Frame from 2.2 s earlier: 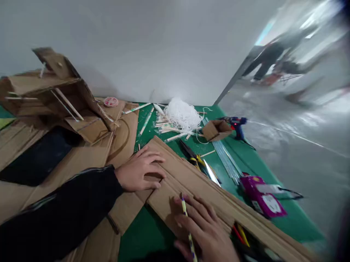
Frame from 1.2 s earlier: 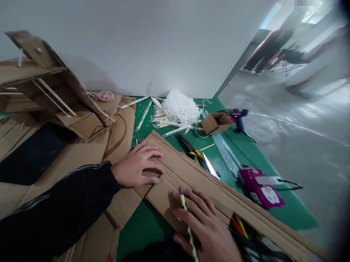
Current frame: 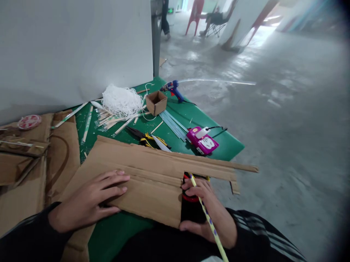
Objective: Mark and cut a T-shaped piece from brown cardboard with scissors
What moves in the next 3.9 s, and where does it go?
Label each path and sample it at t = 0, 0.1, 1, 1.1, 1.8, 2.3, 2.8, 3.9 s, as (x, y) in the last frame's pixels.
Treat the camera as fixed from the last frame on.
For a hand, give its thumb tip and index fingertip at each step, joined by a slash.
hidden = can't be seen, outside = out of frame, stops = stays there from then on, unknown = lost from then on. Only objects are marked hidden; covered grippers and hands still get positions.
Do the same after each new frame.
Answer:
yellow pencil with purple spots: (209, 218) (208, 219) (210, 221) (209, 221) (211, 222) (210, 220) (208, 216) (198, 202)
left hand: (116, 204)/(126, 192) (115, 203)/(125, 191) (117, 205)/(126, 192) (118, 205)/(126, 192) (116, 204)/(125, 194) (116, 203)/(125, 193) (117, 203)/(127, 192) (102, 201)/(124, 190)
right hand: (180, 225)/(186, 195) (179, 223)/(186, 195) (184, 216)/(185, 196) (183, 216)/(185, 196) (188, 206)/(187, 193) (188, 198)/(188, 191) (187, 196)/(187, 191) (184, 197)/(181, 194)

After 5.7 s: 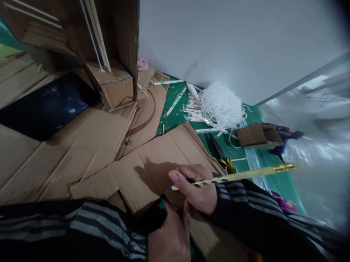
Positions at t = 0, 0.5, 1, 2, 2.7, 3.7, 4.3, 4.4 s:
yellow pencil with purple spots: (232, 178) (229, 178) (228, 184) (230, 180) (231, 170) (243, 159) (252, 160) (250, 158)
right hand: (169, 170)/(185, 189) (166, 173)/(188, 190) (164, 178)/(186, 194) (168, 175)/(191, 190) (174, 168)/(192, 183) (190, 156)/(209, 170) (203, 147)/(204, 166) (204, 147)/(204, 165)

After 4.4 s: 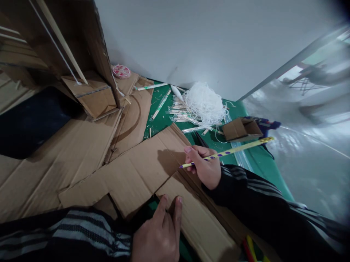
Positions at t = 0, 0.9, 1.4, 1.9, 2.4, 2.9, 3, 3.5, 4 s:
yellow pencil with purple spots: (225, 153) (203, 168) (193, 161) (215, 149) (220, 150) (236, 165) (240, 171) (236, 164) (310, 237)
right hand: (185, 146)/(188, 164) (150, 178)/(171, 187) (153, 176)/(171, 183) (173, 157)/(190, 166) (177, 155)/(195, 165) (187, 170)/(206, 182) (190, 174)/(210, 187) (179, 160)/(198, 172) (228, 214)/(257, 239)

